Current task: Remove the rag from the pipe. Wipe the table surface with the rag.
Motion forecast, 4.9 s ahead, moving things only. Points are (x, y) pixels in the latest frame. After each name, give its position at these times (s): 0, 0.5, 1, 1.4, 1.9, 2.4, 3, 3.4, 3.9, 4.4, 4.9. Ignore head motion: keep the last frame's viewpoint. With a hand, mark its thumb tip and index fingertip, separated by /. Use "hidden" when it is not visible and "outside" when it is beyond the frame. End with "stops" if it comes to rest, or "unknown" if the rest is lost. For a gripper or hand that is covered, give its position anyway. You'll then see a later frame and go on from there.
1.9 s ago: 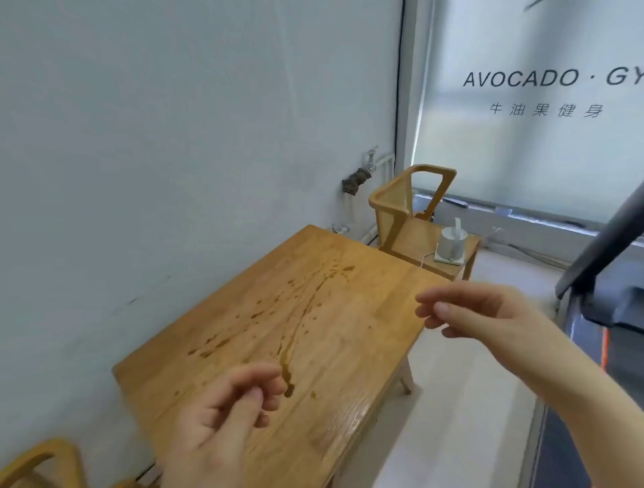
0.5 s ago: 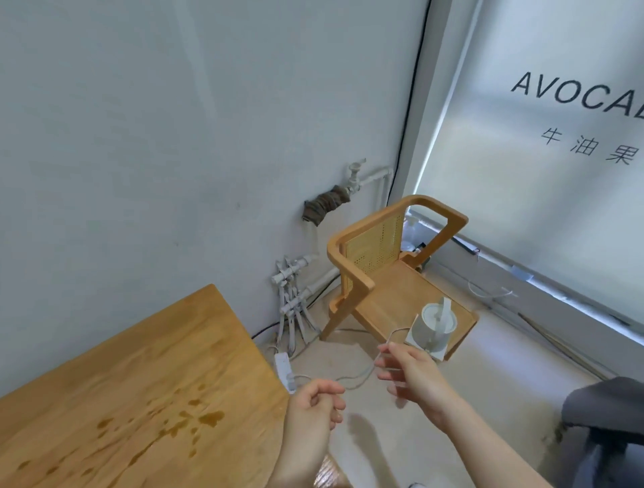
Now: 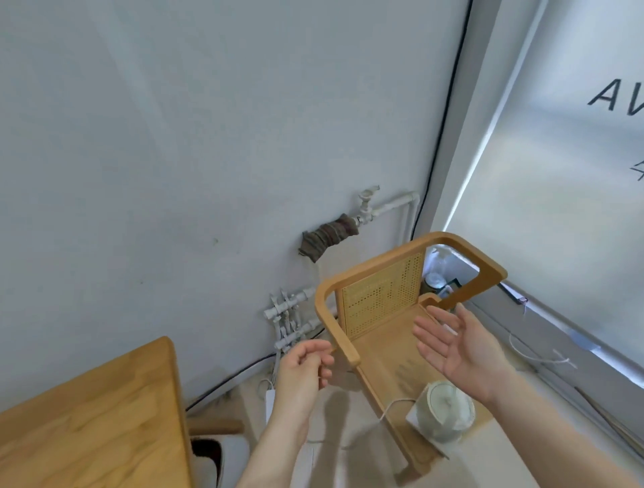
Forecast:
striped gray knitted rag: (328, 236) (328, 236) (330, 226) (341, 218) (401, 315) outside outside outside hidden hidden outside
left hand: (317, 359)/(330, 348) (318, 260)/(319, 255) (321, 236)/(321, 236) (356, 212)/(354, 215) (374, 272)/(378, 260) outside outside outside unknown
right hand: (452, 305)/(424, 309) (337, 273)/(341, 249) (340, 237)/(343, 242) (350, 217)/(345, 242) (383, 262)/(362, 266) (191, 486)/(166, 478) outside outside unknown

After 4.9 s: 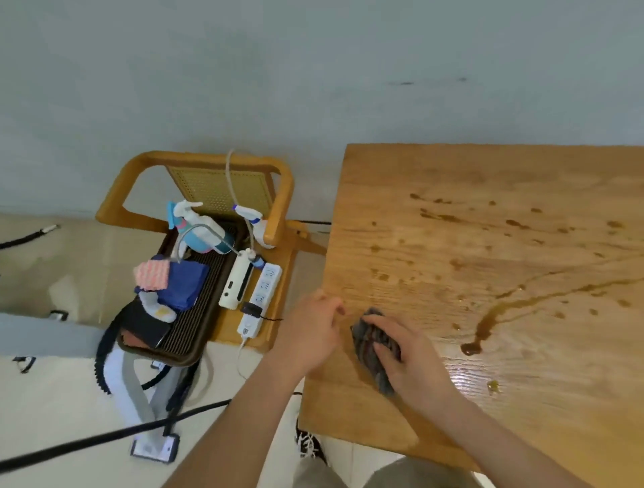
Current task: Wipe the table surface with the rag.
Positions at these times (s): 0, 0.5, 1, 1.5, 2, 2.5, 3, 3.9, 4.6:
striped gray knitted rag: (372, 347) (331, 374) (338, 376) (409, 340) (356, 332) (375, 299) (401, 276) (375, 294) (385, 219)
left hand: (335, 315)/(348, 305) (340, 301)/(339, 294) (331, 283)/(327, 269) (332, 289)/(329, 273) (331, 287)/(330, 272) (331, 286)/(333, 271) (332, 283)/(333, 268) (337, 247)/(325, 239) (340, 244)/(334, 243)
right hand: (377, 340)/(363, 312) (306, 380)/(319, 368) (315, 383)/(328, 371) (401, 334)/(408, 332) (346, 333)/(350, 331) (368, 295)/(374, 293) (388, 273)/(397, 273) (363, 299)/(360, 292) (380, 217)/(377, 210)

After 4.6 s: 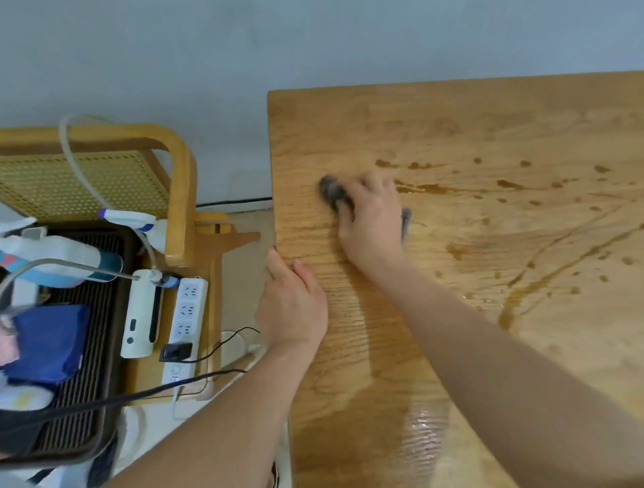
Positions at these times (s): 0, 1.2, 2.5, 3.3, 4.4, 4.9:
striped gray knitted rag: (352, 203) (555, 409) (485, 350) (414, 361) (431, 301) (457, 242)
left hand: (297, 255)/(285, 250) (401, 361)/(394, 310) (391, 362)/(390, 316) (318, 292)/(322, 274) (310, 298)/(317, 270) (309, 301)/(314, 272)
right hand: (345, 203)/(339, 192) (545, 407)/(546, 402) (481, 356)/(476, 339) (407, 374)/(398, 348) (430, 321)/(419, 289) (456, 257)/(454, 228)

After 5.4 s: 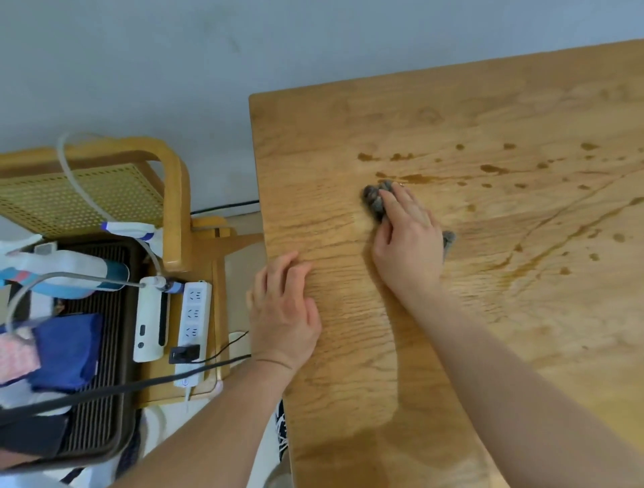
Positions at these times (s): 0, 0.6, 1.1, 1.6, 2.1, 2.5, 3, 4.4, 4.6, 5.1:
striped gray knitted rag: (393, 209) (329, 182) (297, 141) (287, 136) (364, 106) (372, 123) (394, 135) (376, 248) (411, 180) (356, 118)
left hand: (302, 297)/(307, 270) (268, 174)/(261, 176) (259, 153)/(265, 166) (258, 149)/(265, 167) (259, 147)/(268, 166) (258, 147)/(264, 168) (256, 146)/(262, 167) (282, 168)/(264, 137) (317, 169)/(301, 140) (328, 163)/(304, 139)
right hand: (387, 222)/(384, 197) (324, 190)/(320, 167) (283, 143)/(282, 129) (281, 139)/(272, 132) (358, 115)/(354, 84) (371, 136)/(359, 109) (392, 147)/(381, 123) (370, 266)/(358, 237) (403, 191)/(396, 164) (350, 127)/(338, 106)

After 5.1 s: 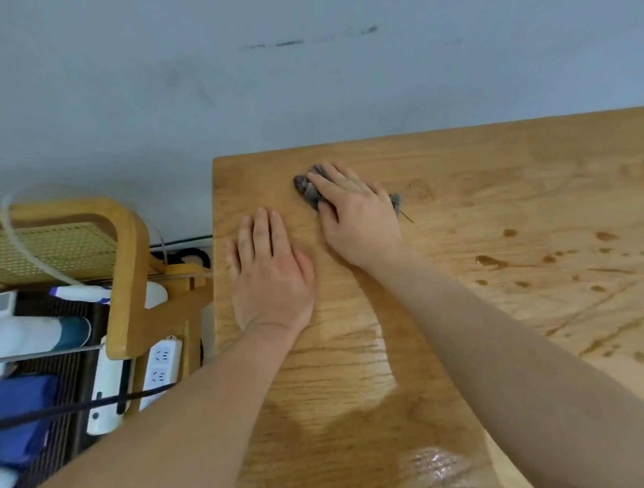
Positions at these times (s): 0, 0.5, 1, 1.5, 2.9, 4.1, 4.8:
striped gray knitted rag: (332, 191) (408, 162) (408, 185) (402, 281) (573, 441) outside (509, 431)
left hand: (294, 247)/(270, 215) (293, 250)/(270, 215) (292, 251)/(273, 214) (293, 256)/(281, 220) (359, 307)/(342, 261) (422, 387)/(419, 333) (424, 390)/(421, 336)
right hand: (323, 203)/(311, 175) (399, 169)/(401, 137) (403, 196)/(397, 164) (399, 299)/(390, 262) (565, 461)/(572, 411) outside (491, 439)/(518, 398)

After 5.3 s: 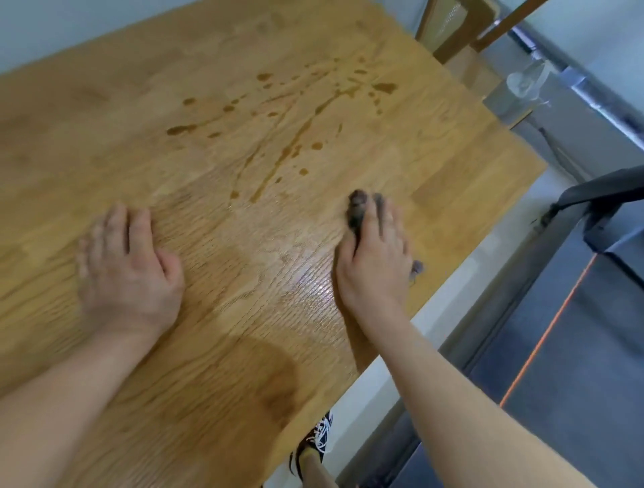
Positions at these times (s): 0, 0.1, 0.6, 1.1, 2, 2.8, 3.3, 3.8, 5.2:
striped gray knitted rag: (370, 222) (287, 243) (249, 214) (285, 211) (149, 151) (118, 102) (102, 65) (14, 74) (104, 118)
left hand: (157, 249)/(136, 214) (159, 249)/(137, 213) (159, 250)/(137, 215) (160, 249)/(139, 211) (159, 250)/(144, 217) (30, 183)/outside (26, 189)/outside (25, 186)/outside (34, 193)/outside
right hand: (353, 230)/(372, 199) (267, 260)/(277, 221) (234, 228)/(239, 193) (272, 221)/(280, 188) (150, 162)/(128, 141) (121, 113)/(96, 87) (98, 76)/(85, 52) (5, 84)/outside (112, 127)/(83, 113)

